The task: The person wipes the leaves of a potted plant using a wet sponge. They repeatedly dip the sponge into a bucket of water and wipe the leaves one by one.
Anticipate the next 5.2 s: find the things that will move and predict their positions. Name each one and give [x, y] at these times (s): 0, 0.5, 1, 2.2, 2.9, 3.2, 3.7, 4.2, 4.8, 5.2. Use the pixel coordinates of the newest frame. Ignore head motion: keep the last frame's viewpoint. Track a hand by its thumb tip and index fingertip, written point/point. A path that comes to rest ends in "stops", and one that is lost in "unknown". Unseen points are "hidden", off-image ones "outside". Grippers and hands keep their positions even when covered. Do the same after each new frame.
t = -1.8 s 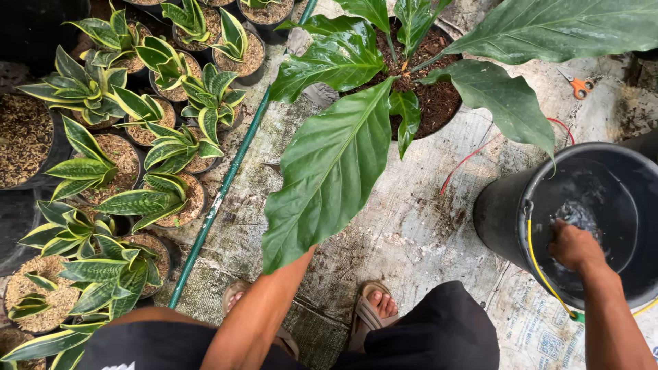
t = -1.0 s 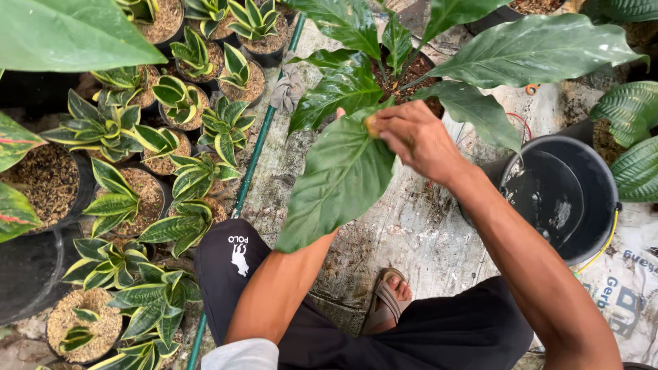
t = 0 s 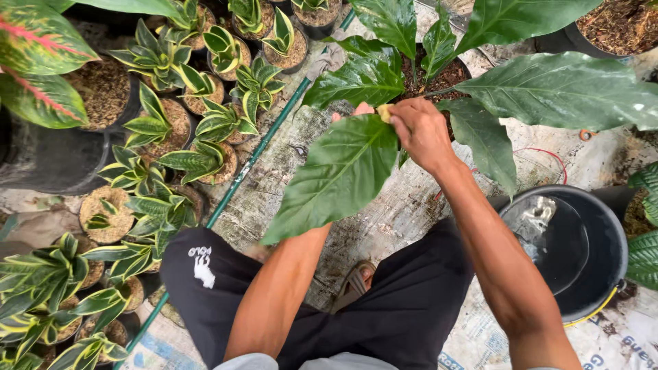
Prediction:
yellow sponge: [385, 112] [373, 124] [347, 130] [321, 152] [334, 170] [321, 162] [300, 189] [270, 213] [319, 133] [351, 115]
left hand: [330, 116]/[366, 104] [318, 114]/[358, 101] [322, 114]/[356, 99] [310, 109]/[357, 123] [312, 126]/[361, 132] [303, 127]/[357, 131] [295, 116]/[353, 120] [300, 111]/[352, 114] [294, 121]/[363, 126] [293, 121]/[357, 120]
right hand: [387, 120]/[386, 109] [374, 135]/[374, 121] [351, 142]/[346, 134] [340, 160]/[343, 156] [341, 178]/[340, 173] [329, 172]/[326, 165] [309, 194]/[303, 187] [292, 224]/[280, 221] [337, 138]/[341, 136] [364, 111]/[369, 111]

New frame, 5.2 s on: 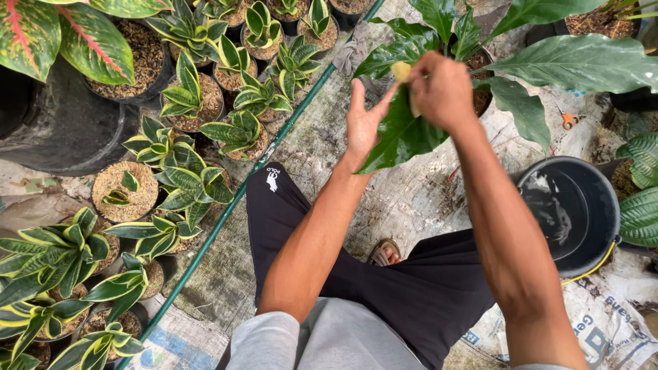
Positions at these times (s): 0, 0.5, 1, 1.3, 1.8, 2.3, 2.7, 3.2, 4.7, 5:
yellow sponge: [403, 74] [468, 64] [401, 112] [414, 110] [393, 133] [383, 133] [383, 135] hidden [475, 134] [456, 118]
left hand: [352, 78]/[410, 77] [381, 104]/[401, 98] [374, 89]/[400, 80] [378, 84]/[412, 79] [373, 84]/[414, 81] [358, 83]/[398, 76] [364, 82]/[414, 84] [363, 83]/[414, 86] [457, 183]/[464, 107] [438, 140]/[444, 89]
right hand: [417, 68]/[421, 69] [483, 63]/[485, 64] [415, 113]/[414, 111] [428, 112]/[429, 112] [413, 134]/[415, 130] [404, 144]/[405, 141] [406, 148]/[394, 135] [399, 155]/[395, 148] [491, 134]/[483, 130] [468, 115]/[464, 114]

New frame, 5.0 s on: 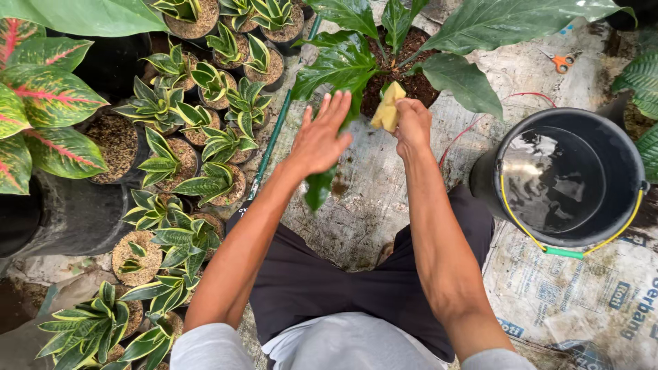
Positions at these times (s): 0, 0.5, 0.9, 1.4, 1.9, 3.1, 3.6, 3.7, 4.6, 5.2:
yellow sponge: [389, 107] [359, 83] [324, 95] [343, 93] [356, 91] hidden [406, 80] [409, 77] [375, 47] [380, 72]
left hand: [353, 139]/[344, 90] [309, 85]/[328, 100] [311, 95]/[322, 110] [307, 87]/[327, 97] [318, 72]/[339, 84] [370, 80]/[377, 44] [395, 19]/[362, 53] [377, 4]/[369, 42] [362, 17]/[358, 55] [354, 18]/[347, 51]
right hand: [399, 100]/[396, 101] [372, 79]/[370, 79] [342, 83]/[342, 84] [357, 89]/[354, 90] [364, 88]/[360, 84] [408, 74]/[399, 66] [421, 73]/[421, 76] [422, 73]/[423, 74] [382, 67]/[382, 49] [384, 78]/[385, 72]

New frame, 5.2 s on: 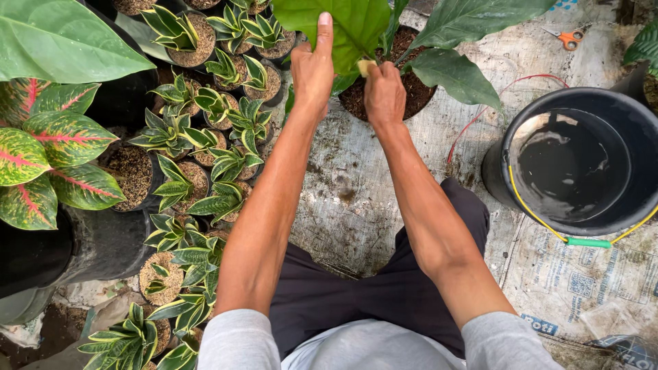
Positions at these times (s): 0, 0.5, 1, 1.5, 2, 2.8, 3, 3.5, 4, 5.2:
yellow sponge: [366, 68] [344, 49] [338, 29] [318, 14] [306, 24] [315, 67] [278, 83] [281, 56] [212, 85] [586, 188]
left hand: [324, 19]/[326, 52] [315, 16]/[324, 48] [321, 28]/[332, 52] [274, 12]/[289, 43] [268, 15]/[285, 54] [241, 33]/[274, 33] [241, 36]/[274, 38] [233, 36]/[261, 39] [158, 70]/[245, 68] [378, 136]/[375, 133]
right hand: [372, 73]/[372, 66] [351, 61]/[350, 51] [352, 23]/[355, 12] [329, 34]/[329, 13] [325, 42]/[322, 32] [324, 58]/[325, 48] [292, 83]/[290, 71] [283, 51]/[284, 36] [221, 88]/[220, 61] [599, 180]/[601, 175]

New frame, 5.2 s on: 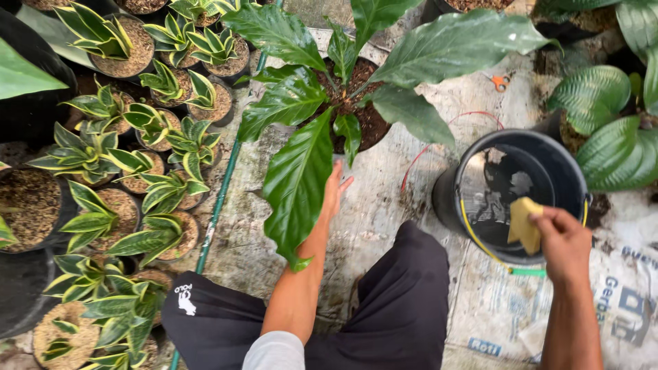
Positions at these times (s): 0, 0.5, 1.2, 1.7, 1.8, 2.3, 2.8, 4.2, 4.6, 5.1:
yellow sponge: [525, 223] [512, 226] [533, 214] [519, 206] [522, 212] [564, 184] [372, 155] [334, 126] [338, 108] [337, 108]
potted plant with large green leaves: [342, 102] [351, 98] [351, 88] [336, 89] stops
left hand: [338, 166]/[335, 163] [328, 156]/[313, 147] [287, 125]/[289, 121] [503, 215]/[510, 211] [502, 208]/[508, 204] [527, 202]/[521, 199] [305, 141]/[328, 132] [302, 131]/[332, 120] [331, 140]/[338, 113] [322, 144]/[336, 116]
right hand: [536, 216]/[536, 211] [517, 216]/[515, 213] [520, 199]/[537, 203] [520, 216]/[517, 194] [520, 218]/[518, 200] [555, 174]/[565, 178] [380, 152]/[377, 152] [343, 134]/[340, 126] [346, 113]/[343, 108] [342, 108]/[340, 106]

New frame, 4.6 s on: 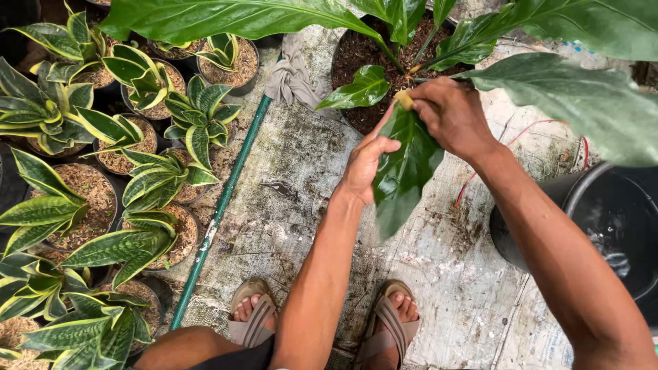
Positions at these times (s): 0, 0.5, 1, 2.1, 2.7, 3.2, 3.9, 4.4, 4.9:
yellow sponge: [404, 100] [399, 98] [390, 100] [370, 130] [389, 103] [408, 130] [401, 89] [390, 89] [406, 87]
left hand: [393, 143]/[400, 105] [380, 146]/[397, 109] [376, 148]/[390, 108] [370, 140]/[389, 101] [388, 123]/[416, 115] [367, 106]/[394, 100] [385, 122]/[410, 112] [383, 132]/[394, 100] [380, 141]/[396, 104]
right hand: [415, 108]/[410, 100] [408, 100]/[403, 96] [402, 104]/[400, 105] [385, 136]/[385, 131] [405, 111]/[403, 99] [425, 150]/[414, 137] [411, 86]/[405, 83] [404, 87]/[395, 82] [420, 83]/[409, 83]

